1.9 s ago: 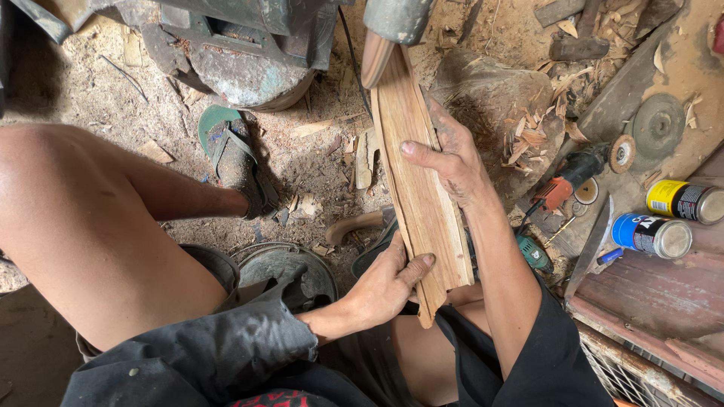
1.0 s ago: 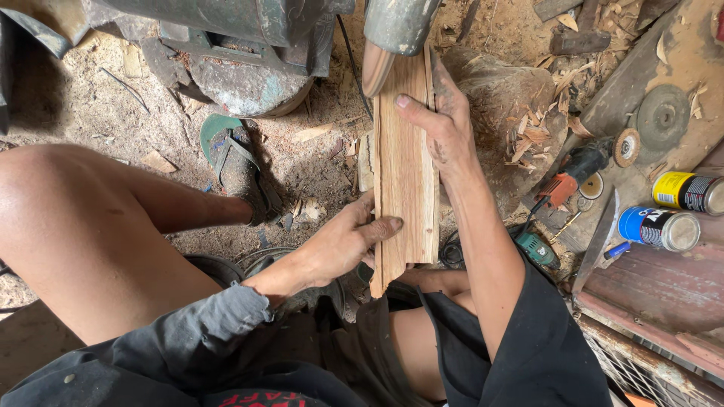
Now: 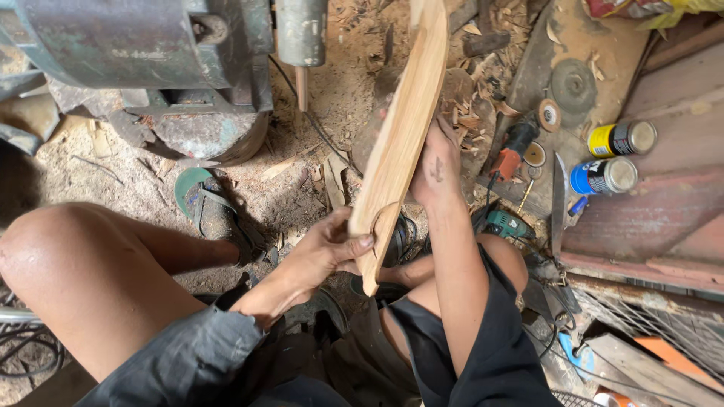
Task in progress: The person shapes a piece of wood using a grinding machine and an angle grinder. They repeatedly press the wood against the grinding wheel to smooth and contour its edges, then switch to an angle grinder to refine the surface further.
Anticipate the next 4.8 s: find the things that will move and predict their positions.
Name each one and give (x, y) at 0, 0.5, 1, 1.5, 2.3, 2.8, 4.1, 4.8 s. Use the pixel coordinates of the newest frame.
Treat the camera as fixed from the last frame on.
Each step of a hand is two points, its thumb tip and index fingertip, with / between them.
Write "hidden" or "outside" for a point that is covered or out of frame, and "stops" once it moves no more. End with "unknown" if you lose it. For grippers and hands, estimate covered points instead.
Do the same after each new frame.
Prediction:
carved wooden sheath piece: (405, 130) (409, 133) (390, 155) (396, 146) (406, 124) (406, 128) (417, 135) (411, 152)
left hand: (369, 239)/(370, 213) (355, 240)/(351, 216) (357, 243)/(359, 229) (337, 214)/(348, 203) (326, 215)/(335, 202) (325, 218)/(331, 206) (322, 232)/(330, 215) (319, 207)/(334, 201)
right hand: (424, 112)/(406, 101) (431, 134)/(421, 119) (436, 127)/(404, 123) (415, 140)/(413, 114) (413, 144)/(414, 123) (423, 140)/(416, 123) (436, 137)/(431, 120) (441, 136)/(440, 122)

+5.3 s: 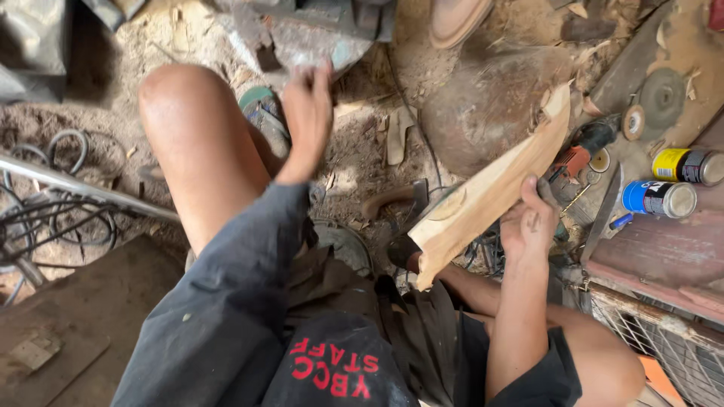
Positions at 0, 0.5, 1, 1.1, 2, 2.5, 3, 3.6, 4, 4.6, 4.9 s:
carved wooden sheath piece: (498, 187) (487, 198) (478, 187) (482, 185) (479, 138) (479, 138) (479, 138) (476, 145) (448, 152) (418, 159) (439, 184)
orange and black angle grinder: (588, 144) (588, 144) (588, 144) (588, 144) (584, 164) (625, 210) (585, 233) (585, 228) (592, 230) (590, 226) (605, 227)
left hand: (331, 56)/(339, 78) (312, 10)/(306, 22) outside/(276, 5) (321, 17)/(301, 40) (454, 169)/(430, 147) (546, 269)/(535, 241) (487, 263)/(491, 267) (473, 123)/(485, 119) unknown
right hand: (527, 176)/(528, 166) (519, 184)/(515, 172) (522, 181)/(513, 171) (526, 179)/(519, 168) (571, 173)/(563, 176) (612, 260)/(575, 199) (574, 247)/(542, 221) (565, 239)/(547, 222) (563, 242)/(544, 226) (551, 227)/(548, 220) (550, 230)/(564, 202)

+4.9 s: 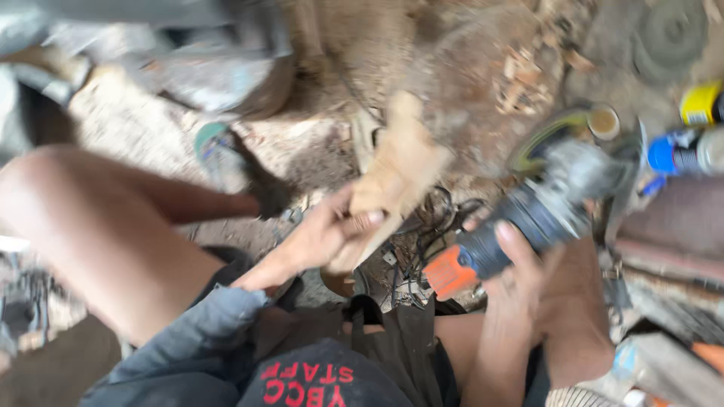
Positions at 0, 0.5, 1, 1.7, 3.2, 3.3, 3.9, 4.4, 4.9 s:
carved wooden sheath piece: (390, 181) (162, 64) (135, 75) (153, 67) (156, 69) (152, 66) (160, 69) (154, 79) (160, 74)
orange and black angle grinder: (529, 220) (151, 141) (118, 109) (136, 95) (169, 92) (171, 96) (136, 89) (163, 91) (136, 89)
left hand: (373, 213)/(373, 179) (118, 50)/outside (76, 57)/outside (103, 48)/outside (104, 49)/outside (102, 47)/outside (103, 52)/(94, 4) (83, 48)/outside (101, 50)/(95, 2)
right hand: (502, 221)/(521, 182) (203, 155)/(217, 121) (162, 130)/(180, 98) (176, 127)/(191, 63) (194, 119)/(212, 73) (200, 124)/(217, 78) (175, 121)/(194, 58) (195, 122)/(214, 80) (174, 126)/(203, 56)

